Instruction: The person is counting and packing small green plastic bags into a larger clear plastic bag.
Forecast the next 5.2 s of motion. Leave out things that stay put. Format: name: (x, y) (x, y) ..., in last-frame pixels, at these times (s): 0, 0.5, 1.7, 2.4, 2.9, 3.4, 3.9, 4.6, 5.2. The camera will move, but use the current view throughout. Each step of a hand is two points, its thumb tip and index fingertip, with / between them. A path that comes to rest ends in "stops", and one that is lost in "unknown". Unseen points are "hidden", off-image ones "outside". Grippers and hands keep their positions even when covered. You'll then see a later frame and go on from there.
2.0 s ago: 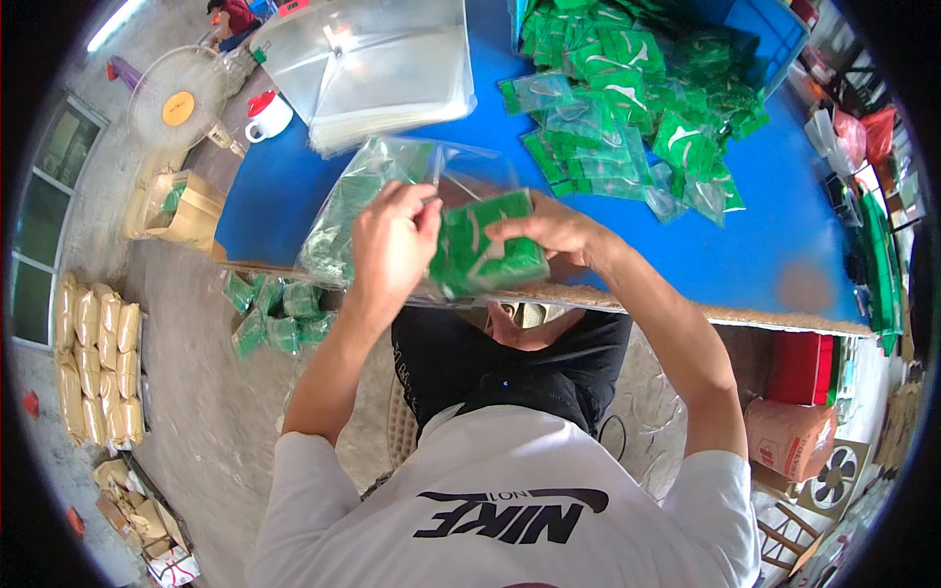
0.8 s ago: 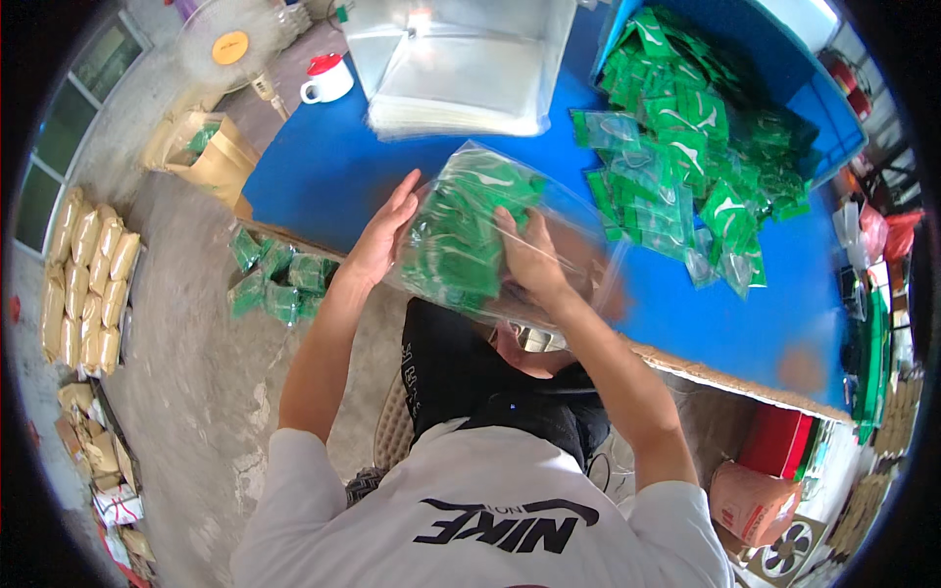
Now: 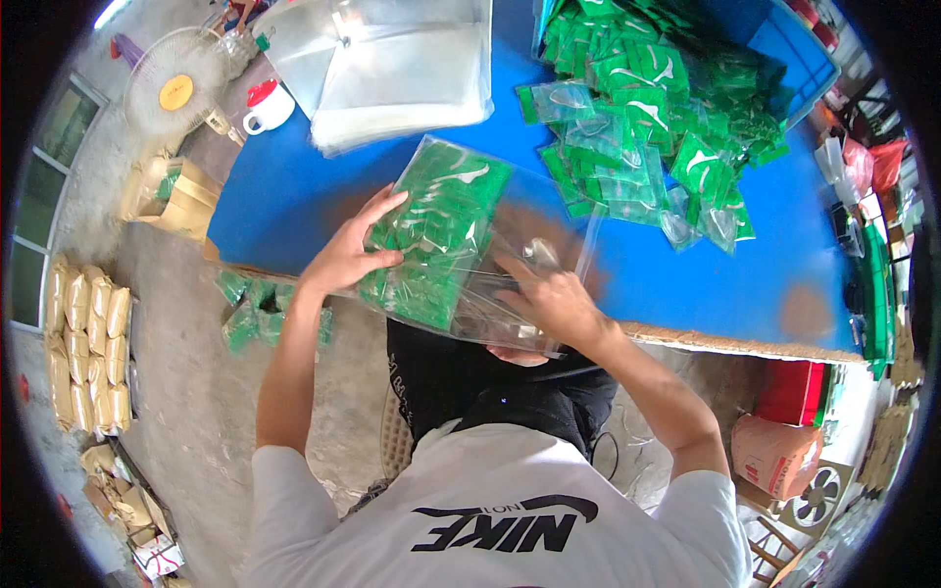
large clear plastic zip bag: (473, 243) (491, 247) (333, 205) stops
stack of small green bags: hidden hidden hidden (498, 272) (486, 299) (493, 319) (485, 304) (500, 313) (448, 318)
left hand: (401, 259)/(409, 191) (478, 253)/(495, 202) (532, 291)/(519, 229) (501, 325)/(507, 323) (497, 323)/(502, 315) (495, 349)/(504, 323) (501, 333)/(495, 312) (515, 342)/(517, 316) (460, 348)/(465, 318)
right hand: (503, 297)/(507, 255) (597, 574)/(568, 538) (579, 211)/(601, 155) (529, 333)/(525, 295) (549, 294)/(556, 248) (565, 302)/(572, 291) (609, 235)/(620, 212) (570, 334)/(569, 297) (584, 287)/(608, 243)

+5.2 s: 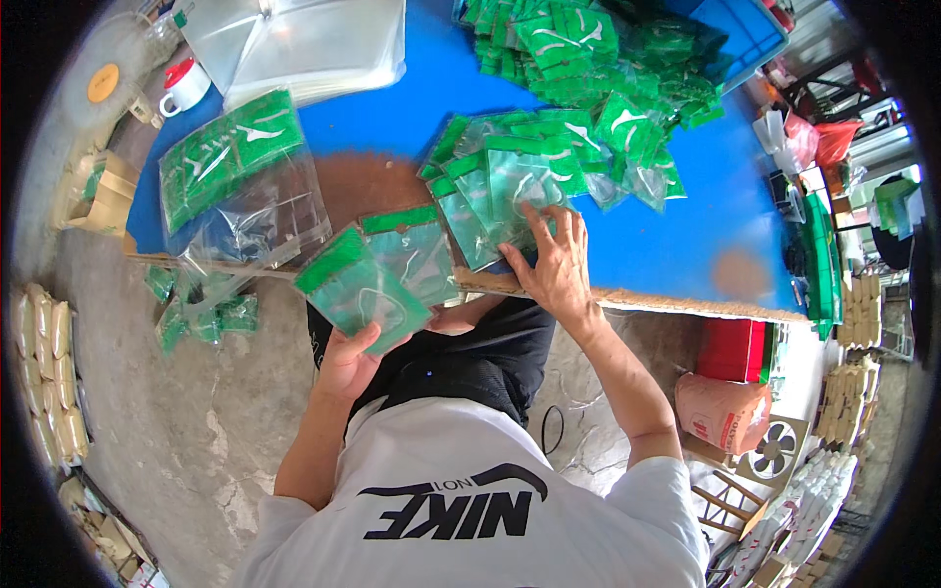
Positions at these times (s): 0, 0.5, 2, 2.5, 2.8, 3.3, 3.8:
stack of small green bags: (362, 291) (394, 285) (393, 288) (389, 293) (400, 285) (391, 290) (367, 288)
left hand: (376, 322)/(380, 290) (396, 321)/(401, 292) (398, 327)/(397, 296) (400, 333)/(401, 295) (404, 323)/(402, 292) (396, 323)/(404, 294) (369, 329)/(367, 288)
right hand: (504, 251)/(529, 204) (458, 336)/(449, 283) (475, 272)/(481, 237) (454, 278)/(455, 246) (486, 200)/(495, 168) (516, 267)/(536, 224) (452, 269)/(462, 209)

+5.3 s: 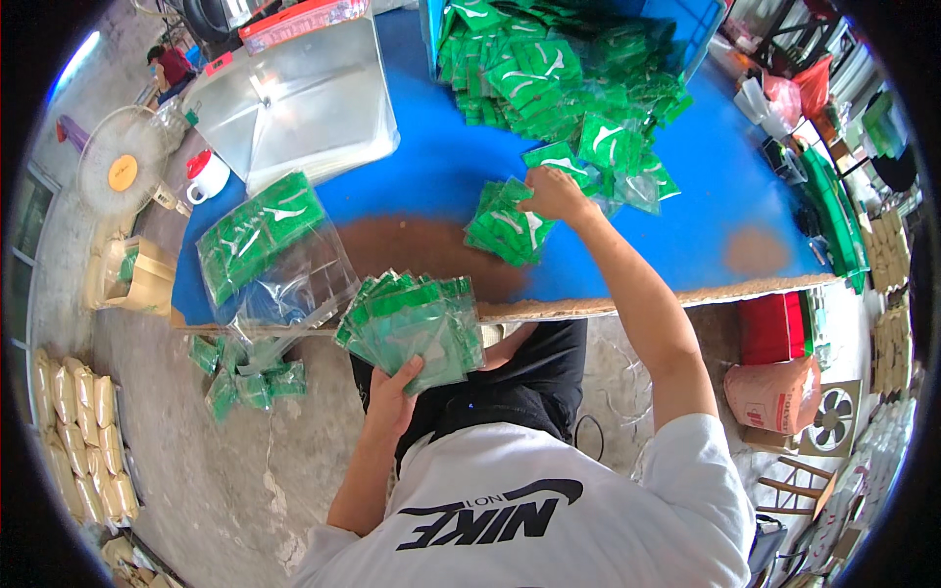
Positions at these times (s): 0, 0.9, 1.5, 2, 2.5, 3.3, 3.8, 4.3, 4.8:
stack of small green bags: (412, 329) (423, 326) (417, 332) (467, 383) (417, 339) (427, 335) (430, 329) (417, 344) (475, 353)
small green plastic bag: (559, 162) (559, 162) (539, 172) (488, 342) hidden hidden hidden hidden hidden
small green plastic bag: (609, 144) (609, 144) (609, 144) (609, 144) (609, 144) (609, 144) (609, 144) (515, 244) (544, 320)
left hand: (417, 359)/(410, 335) (383, 337)/(428, 318) (424, 368)/(418, 339) (452, 391)/(455, 360) (425, 379)/(415, 343) (431, 368)/(431, 342) (422, 369)/(435, 336) (413, 378)/(409, 350) (480, 379)/(490, 337)
right hand: (521, 207)/(530, 181) (480, 288)/(471, 264) (496, 222)/(523, 178) (493, 341)/(489, 335) (480, 330)/(472, 306) (503, 334)/(482, 304) (504, 297)/(506, 264) (528, 318)/(521, 265) (514, 319)/(508, 327)

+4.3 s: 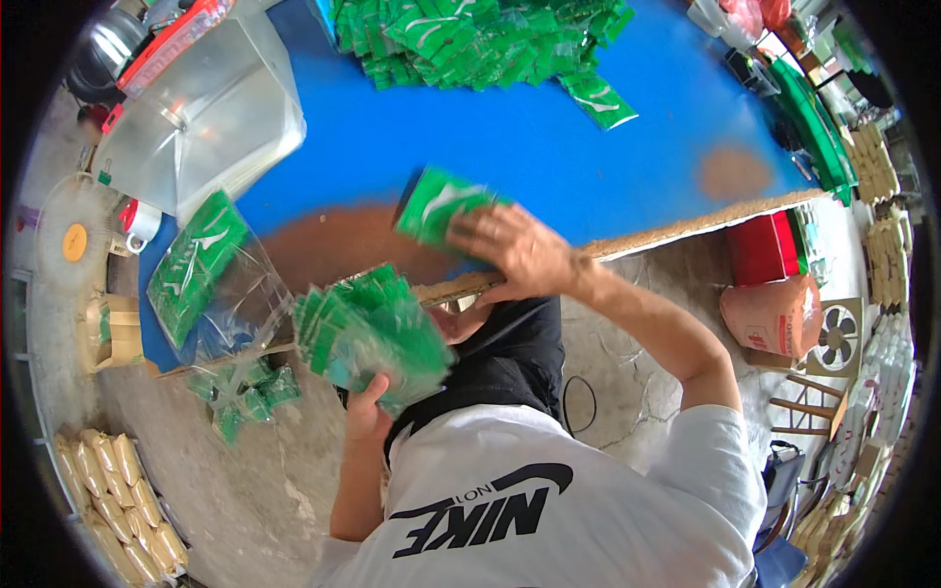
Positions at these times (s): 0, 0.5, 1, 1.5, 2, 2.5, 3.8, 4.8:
stack of small green bags: (372, 335) (420, 344) (347, 305) (350, 284) (330, 278) (349, 288) (366, 306) (339, 282)
small green plastic bag: (447, 209) (490, 295) hidden hidden hidden hidden hidden hidden
small green plastic bag: (600, 100) (600, 100) (562, 106) (361, 235) hidden hidden hidden hidden
left hand: (374, 374)/(368, 342) (433, 369)/(432, 323) (359, 363)/(345, 321) (353, 341)/(361, 299) (362, 324)/(340, 297) (377, 329)/(359, 306) (392, 350)/(374, 324) (370, 321)/(353, 298)
right hand: (481, 286)/(460, 229) (454, 298)/(453, 305) (523, 183)/(548, 121) (408, 267)/(413, 285) (567, 87)/(531, 43) (418, 41)/outside (418, 15)/outside outside

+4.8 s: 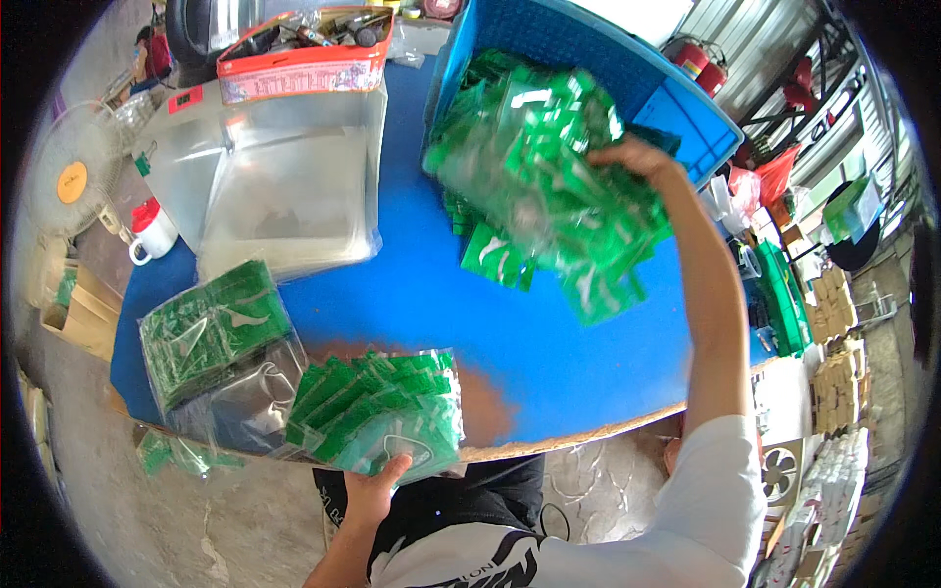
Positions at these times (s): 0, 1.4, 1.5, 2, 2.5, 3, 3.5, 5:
stack of small green bags: (378, 415) (354, 471) (354, 472) (340, 472) (366, 463) (346, 460) (359, 453) (373, 466)
left hand: (407, 460)/(387, 432) (357, 510)/(344, 472) (355, 509)/(344, 473) (336, 515)/(340, 492) (363, 500)/(359, 461) (346, 497)/(337, 458) (353, 495)/(352, 457) (364, 506)/(360, 466)
right hand: (582, 165)/(580, 157) (480, 420)/(480, 392) (454, 447)/(469, 397) (515, 405)/(522, 381) (430, 463)/(404, 439) (446, 457)/(447, 413) (447, 412)/(460, 397) (555, 343)/(579, 309)

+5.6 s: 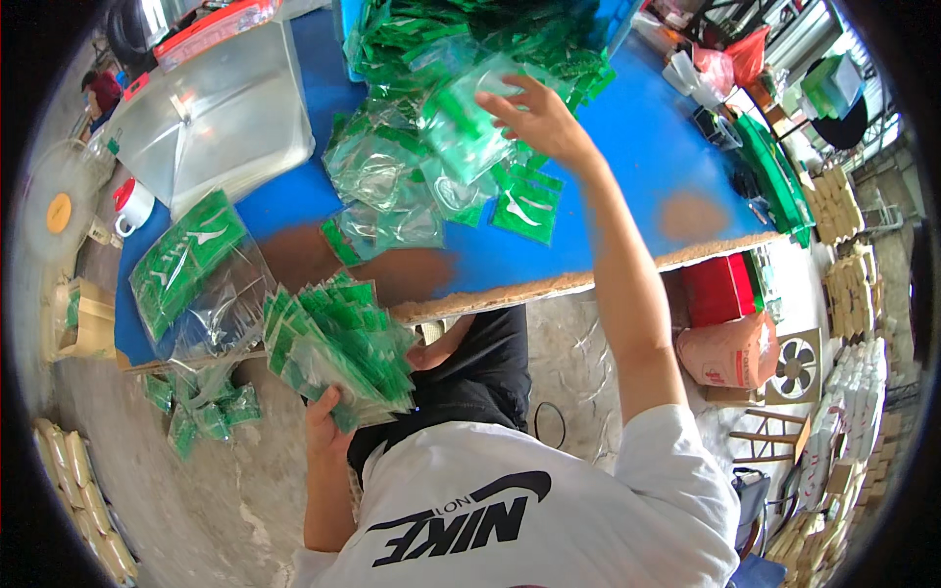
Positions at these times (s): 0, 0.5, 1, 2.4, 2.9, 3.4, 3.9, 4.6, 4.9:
stack of small green bags: (338, 350) (338, 352) (346, 338) (353, 255) (365, 257) (342, 277) (367, 285) (394, 236) (393, 265)
small green plastic bag: (528, 203) (527, 207) (472, 160) hidden hidden hidden hidden hidden hidden
left hand: (332, 389)/(334, 358) (330, 396)/(331, 361) (338, 384)/(336, 351) (351, 285)/(303, 220) (378, 307)/(323, 234) (376, 322)/(356, 269) (388, 325)/(340, 253) (383, 315)/(341, 259) (390, 311)/(362, 280)
right hand: (486, 109)/(516, 87) (506, 241)/(537, 195) (514, 167)/(532, 155) (370, 304)/(387, 234) (376, 306)/(383, 238) (380, 330)/(392, 251) (393, 310)/(405, 214) (398, 273)/(403, 233) (398, 293)/(413, 247)

